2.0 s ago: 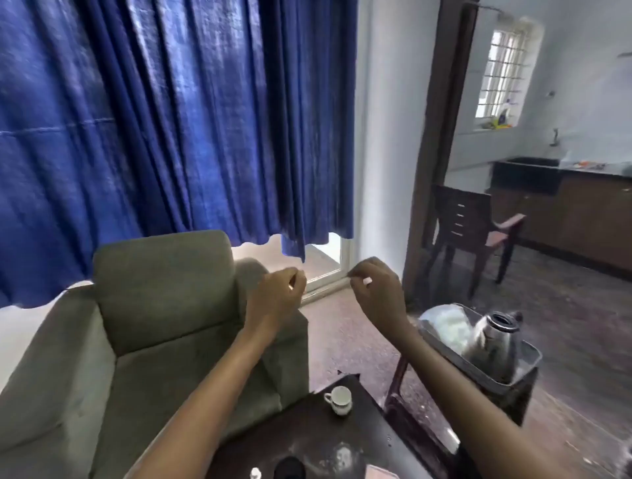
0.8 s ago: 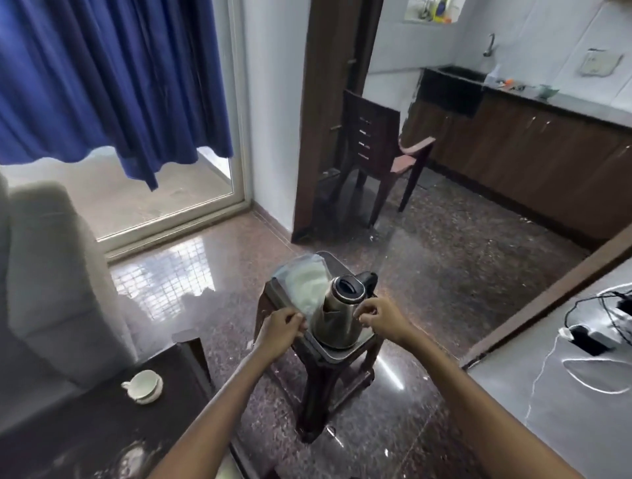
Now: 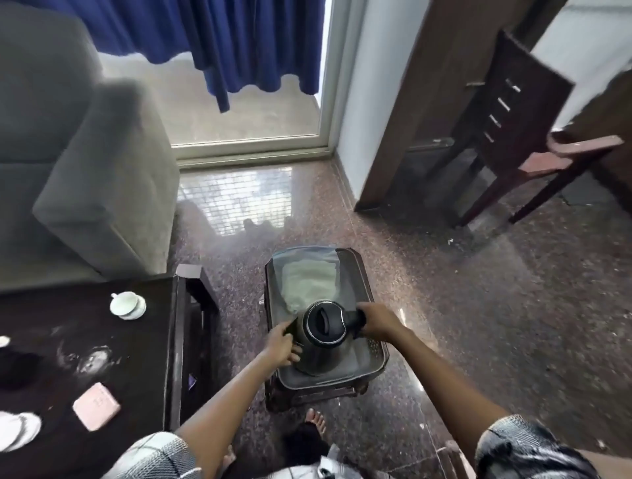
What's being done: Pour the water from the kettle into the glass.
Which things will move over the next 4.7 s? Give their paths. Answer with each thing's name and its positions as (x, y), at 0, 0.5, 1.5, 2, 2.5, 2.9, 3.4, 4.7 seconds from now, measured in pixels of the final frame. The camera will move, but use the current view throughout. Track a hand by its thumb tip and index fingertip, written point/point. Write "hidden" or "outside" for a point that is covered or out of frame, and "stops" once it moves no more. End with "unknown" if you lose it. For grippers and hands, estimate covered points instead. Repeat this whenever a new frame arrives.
steel electric kettle with black handle: (324, 337) (326, 337) outside outside outside outside outside outside
left hand: (284, 335)/(292, 319) (283, 329)/(291, 318) outside outside outside outside outside outside
right hand: (354, 337)/(359, 322) (361, 342)/(367, 329) outside outside outside outside outside outside

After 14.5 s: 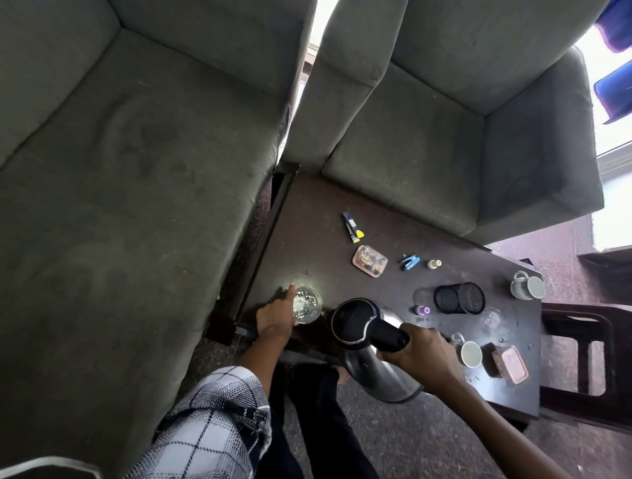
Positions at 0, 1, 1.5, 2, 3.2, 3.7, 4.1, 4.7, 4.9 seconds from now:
steel electric kettle with black handle: (371, 348) (373, 349) (374, 349) (371, 347) (369, 346) (369, 344) (370, 340) (392, 350) (423, 365)
left hand: (292, 316)/(292, 277) (293, 316)/(293, 278) (293, 315)/(292, 278) (290, 314)/(292, 278) (286, 314)/(291, 277) (288, 315)/(292, 278) (289, 316)/(292, 279) (310, 302)/(311, 294) (374, 295)/(380, 296)
right hand: (379, 348)/(398, 342) (379, 350)/(400, 347) (379, 351)/(401, 347) (377, 349)/(397, 345) (374, 347)/(393, 340) (375, 344)/(394, 337) (379, 346)/(400, 345) (414, 379)/(441, 378) (448, 400)/(476, 401)

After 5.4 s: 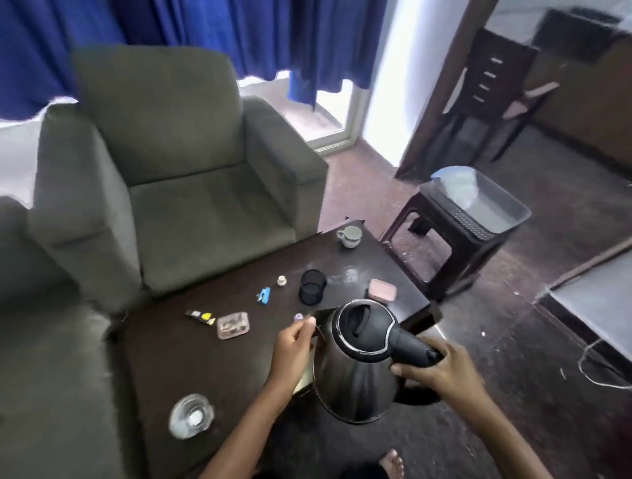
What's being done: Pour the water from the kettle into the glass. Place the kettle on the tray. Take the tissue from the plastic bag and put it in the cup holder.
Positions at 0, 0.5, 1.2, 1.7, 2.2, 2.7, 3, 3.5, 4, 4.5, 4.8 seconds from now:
steel electric kettle with black handle: (358, 359) (500, 335) (549, 230) (528, 180) (505, 191) (502, 201) stops
clear zip bag with blue seal: (457, 186) (457, 186) (457, 186) (457, 186) (457, 186) (457, 186) (457, 186) (458, 187) (463, 144) (465, 208) (479, 256)
left hand: (311, 319)/(316, 328) (462, 290)/(479, 297) (538, 207)/(549, 197) (520, 179)/(515, 165) (511, 190)/(495, 181) (513, 200)/(488, 196) (505, 199)/(487, 196) (489, 166)/(482, 166) (486, 147)/(480, 148) (477, 205)/(469, 200) (496, 243)/(492, 234)
right hand: (385, 373)/(406, 359) (557, 347)/(576, 344) (596, 223)/(596, 222) (569, 168)/(570, 162) (535, 178)/(531, 171) (530, 188)/(530, 178) (532, 188)/(520, 186) (476, 174)/(470, 171) (491, 143)/(488, 144) (514, 196)/(500, 202) (509, 236)/(473, 234)

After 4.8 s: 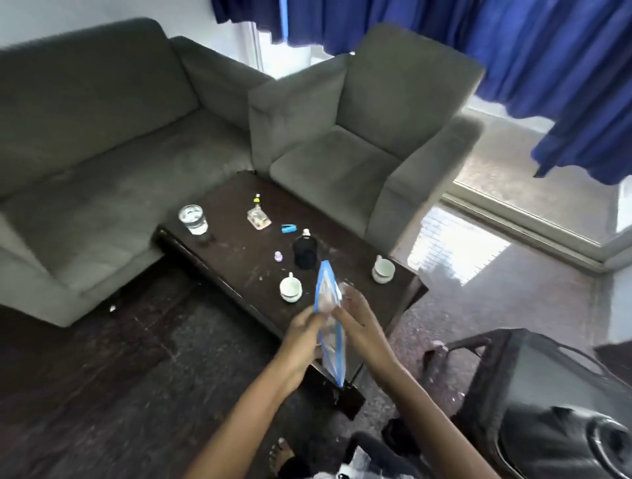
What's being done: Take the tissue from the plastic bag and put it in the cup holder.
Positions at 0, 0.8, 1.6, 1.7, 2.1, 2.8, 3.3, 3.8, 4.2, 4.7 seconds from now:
clear zip bag with blue seal: (331, 322) (250, 236) (226, 193) (225, 191) (229, 196) (236, 185) (230, 193) (220, 193) (221, 216) (230, 223)
white tissues: hidden hidden hidden hidden hidden hidden (226, 163) (248, 172) (257, 185) (256, 197)
left hand: (329, 311)/(342, 305) (215, 220)/(232, 211) (203, 170)/(218, 170) (202, 168)/(222, 166) (208, 175)/(230, 172) (224, 173)/(244, 164) (226, 175)/(245, 167) (212, 177)/(225, 175) (229, 206)/(236, 208) (261, 196)/(260, 213)
right hand: (326, 304)/(333, 286) (272, 218)/(268, 215) (242, 185)/(239, 185) (240, 180)/(241, 183) (235, 187)/(249, 192) (239, 174)/(238, 179) (239, 160)/(234, 160) (264, 164)/(264, 168) (274, 178)/(271, 181) (272, 191)/(266, 193)

